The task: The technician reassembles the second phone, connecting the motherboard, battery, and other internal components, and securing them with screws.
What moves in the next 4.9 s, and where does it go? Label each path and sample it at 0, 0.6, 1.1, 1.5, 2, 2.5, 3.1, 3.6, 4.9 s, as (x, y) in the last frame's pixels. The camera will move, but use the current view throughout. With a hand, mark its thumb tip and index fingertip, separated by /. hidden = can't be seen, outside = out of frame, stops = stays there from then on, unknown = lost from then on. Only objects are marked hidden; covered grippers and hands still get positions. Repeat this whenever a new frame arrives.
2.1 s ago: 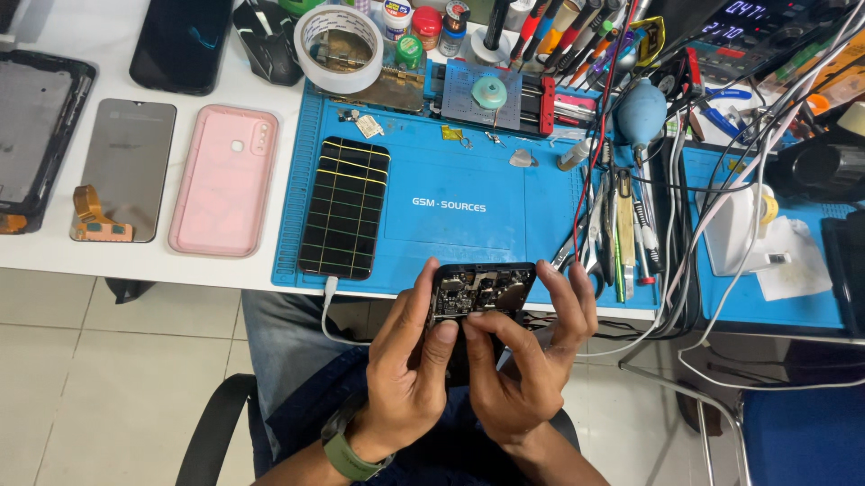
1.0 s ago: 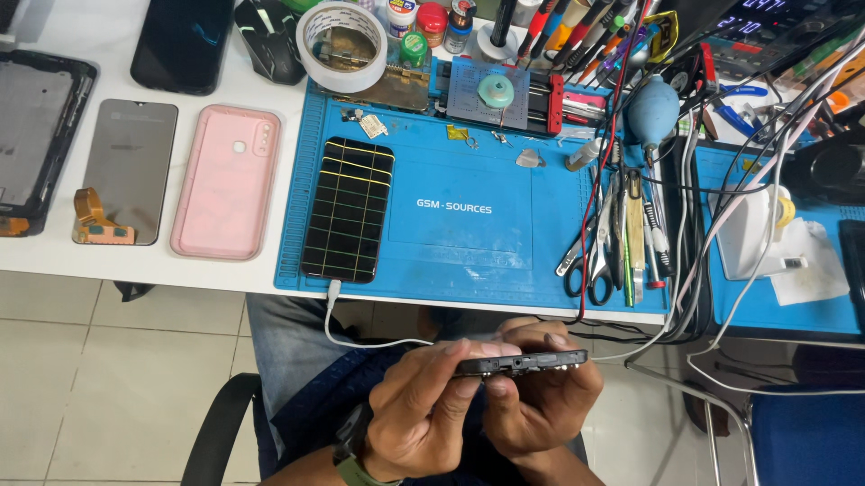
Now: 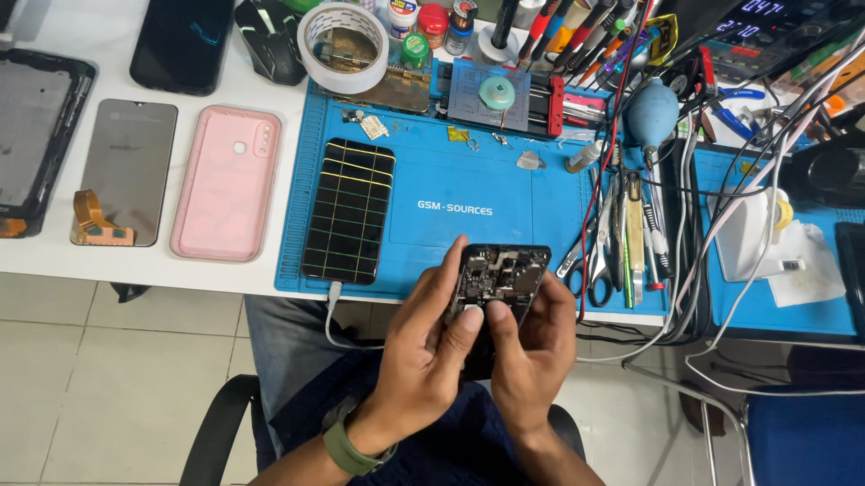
opened black phone with exposed battery: (492, 300) (485, 299) (487, 308) (480, 307) (471, 303) (463, 311) (464, 321) (455, 317) (455, 304)
phone motherboard: (500, 277) (492, 269) (498, 281) (491, 273) (477, 265) (467, 263) (468, 267) (455, 261) (456, 284)
left hand: (473, 313)/(461, 240) (463, 302)/(455, 240) (474, 325)/(460, 262) (469, 326)/(450, 263) (462, 317)/(437, 256) (465, 319)/(425, 250) (479, 333)/(464, 271) (473, 336)/(462, 267) (460, 335)/(444, 267)
right hand: (499, 305)/(533, 271) (489, 294)/(505, 261) (493, 300)/(504, 275) (485, 293)/(494, 269) (468, 287)/(475, 269) (482, 297)/(472, 271) (479, 290)/(482, 284) (490, 291)/(489, 258) (474, 293)/(474, 284)

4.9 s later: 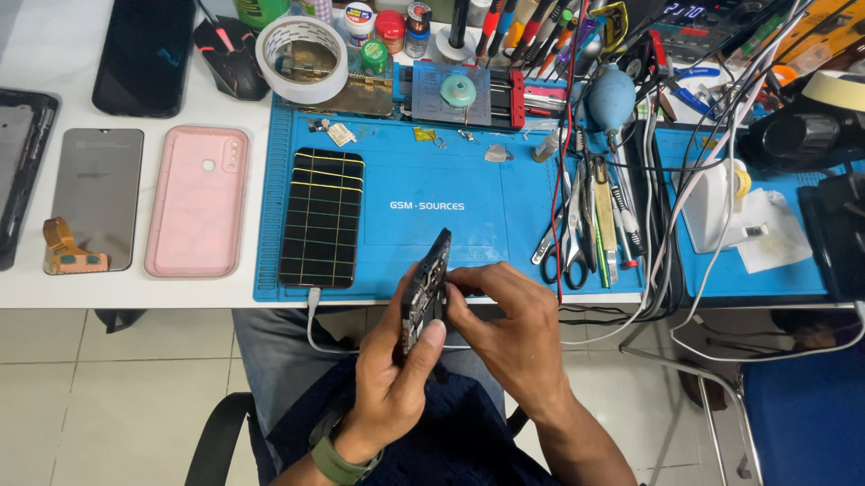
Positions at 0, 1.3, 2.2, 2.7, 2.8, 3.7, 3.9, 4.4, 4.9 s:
opened black phone with exposed battery: (427, 300) (430, 304) (519, 319) (467, 322) (458, 320) (433, 312) (439, 309) (433, 310) (441, 308)
phone motherboard: (427, 281) (427, 273) (526, 289) (466, 272) (457, 271) (432, 275) (438, 273) (431, 267) (441, 277)
left hand: (433, 330)/(415, 265) (434, 320)/(432, 275) (514, 332)/(515, 290) (441, 307)/(464, 266) (408, 297)/(456, 267) (394, 315)/(427, 253) (402, 315)/(431, 252) (389, 303)/(430, 253) (413, 320)/(441, 251)
right hand: (445, 287)/(445, 278) (472, 269)/(496, 232) (582, 287)/(610, 255) (514, 286)/(542, 250) (505, 285)/(528, 248) (497, 284)/(465, 273) (504, 278)/(465, 265) (503, 282)/(472, 271) (490, 280)/(466, 271)

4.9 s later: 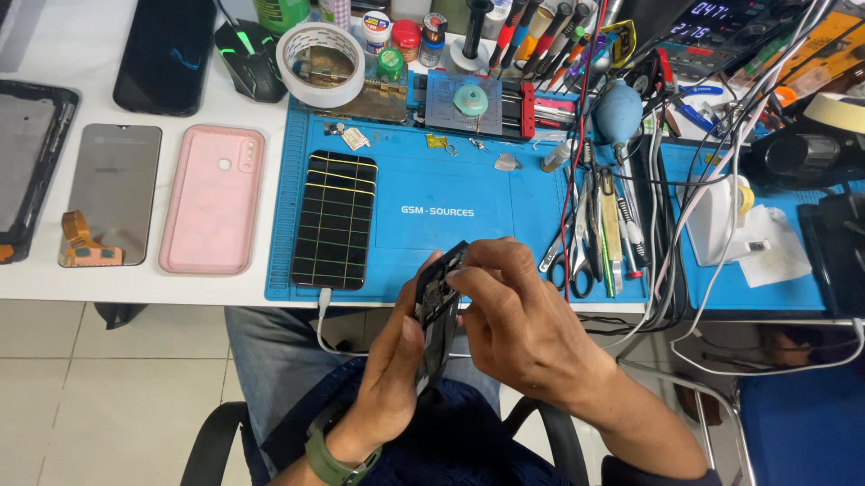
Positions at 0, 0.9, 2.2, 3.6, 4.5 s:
opened black phone with exposed battery: (437, 313) (438, 334) (439, 337) (440, 340) (448, 343)
phone motherboard: (438, 282) (441, 281) (441, 286) (442, 291) (453, 298)
black curved-tip tweezers: hidden hidden (607, 251) (528, 305) (543, 313)
left hand: (408, 325)/(438, 256) (394, 292)/(472, 288) (396, 297)/(469, 294) (392, 297)/(475, 293) (404, 307)/(477, 301)
right hand: (487, 287)/(462, 276) (620, 208)/(613, 199) (593, 244)/(590, 235) (542, 309)/(546, 300) (531, 317)/(537, 299)

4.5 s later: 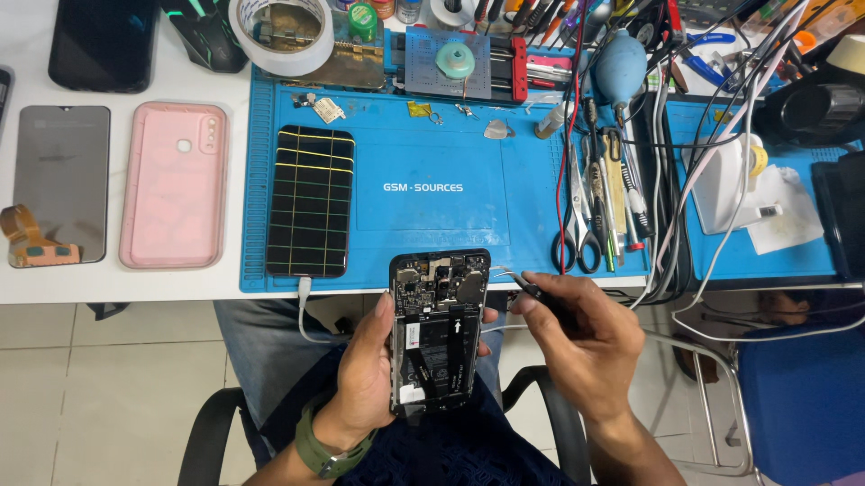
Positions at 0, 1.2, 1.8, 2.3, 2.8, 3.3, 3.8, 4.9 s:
opened black phone with exposed battery: (437, 332) (443, 336) (440, 332) (439, 340) (450, 367) (450, 355) (437, 343) (430, 331)
phone motherboard: (441, 283) (446, 290) (443, 288) (438, 319) (455, 391) (460, 374) (440, 355) (426, 280)
black curved-tip tweezers: (539, 294) (536, 301) (540, 298) (527, 306) (536, 347) (527, 336) (534, 327) (467, 340)
left hand: (387, 297)/(467, 285) (404, 310)/(466, 288) (399, 308)/(459, 287) (394, 307)/(464, 284) (410, 377)/(460, 309) (416, 373)/(454, 301) (394, 335)/(443, 278) (370, 296)/(431, 242)
right hand: (526, 299)/(533, 280) (522, 297)/(526, 284) (523, 297)/(530, 283) (525, 319)/(520, 293) (537, 356)/(546, 337) (525, 340)/(533, 334) (524, 331)/(526, 323) (479, 346)/(485, 338)

